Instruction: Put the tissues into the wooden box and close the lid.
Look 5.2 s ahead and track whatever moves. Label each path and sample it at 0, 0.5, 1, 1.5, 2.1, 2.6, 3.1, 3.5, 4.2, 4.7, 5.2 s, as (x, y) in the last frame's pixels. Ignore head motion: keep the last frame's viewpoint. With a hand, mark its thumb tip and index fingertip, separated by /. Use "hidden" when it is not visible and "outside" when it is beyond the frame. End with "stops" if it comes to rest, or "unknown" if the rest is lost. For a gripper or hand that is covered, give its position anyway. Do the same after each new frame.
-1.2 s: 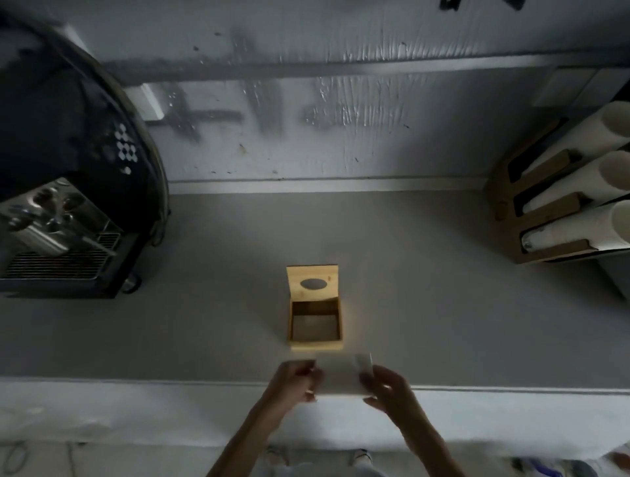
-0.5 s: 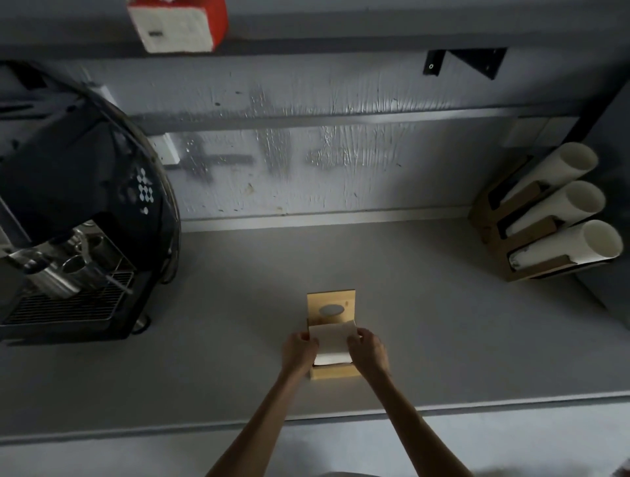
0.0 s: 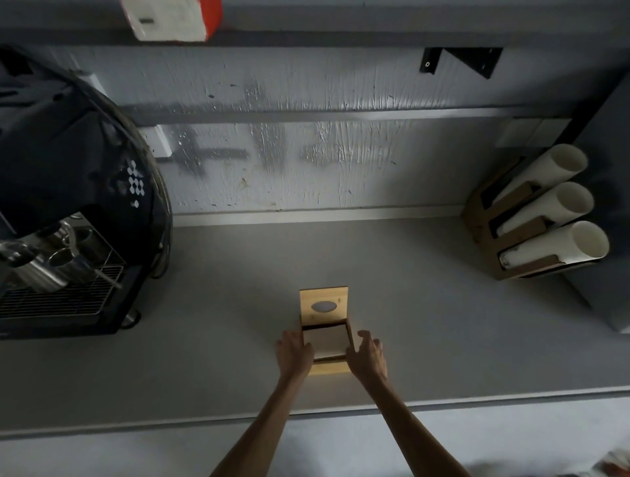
left hand: (306, 348)/(301, 341) (310, 342)/(304, 337) (306, 357)/(301, 347) (310, 350)/(308, 350) (306, 356)/(306, 351) (328, 353)/(322, 330) (311, 344)/(313, 320) (294, 330)/(312, 330) (284, 287)/(307, 302) (312, 351)/(298, 335) (310, 353)/(321, 340)
right hand: (348, 346)/(358, 333) (348, 348)/(356, 320) (318, 347)/(319, 339) (323, 349)/(325, 348) (328, 354)/(325, 342) (330, 364)/(330, 347) (340, 348)/(344, 319) (366, 332)/(350, 335) (370, 298)/(348, 301) (349, 346)/(356, 326) (353, 353)/(345, 355)

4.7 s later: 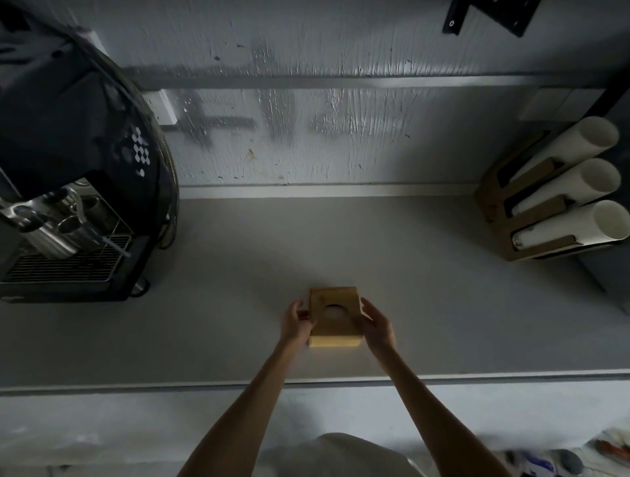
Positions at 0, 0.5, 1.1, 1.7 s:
wooden tissue box with hinged lid: (335, 316) (338, 312) (397, 294) (404, 210)
left hand: (318, 324)/(303, 307) (315, 325)/(326, 313) (377, 306)/(378, 294) (384, 218)/(382, 212)
right hand: (354, 319)/(361, 301) (358, 327)/(350, 329) (414, 317)/(405, 309) (419, 217)/(419, 217)

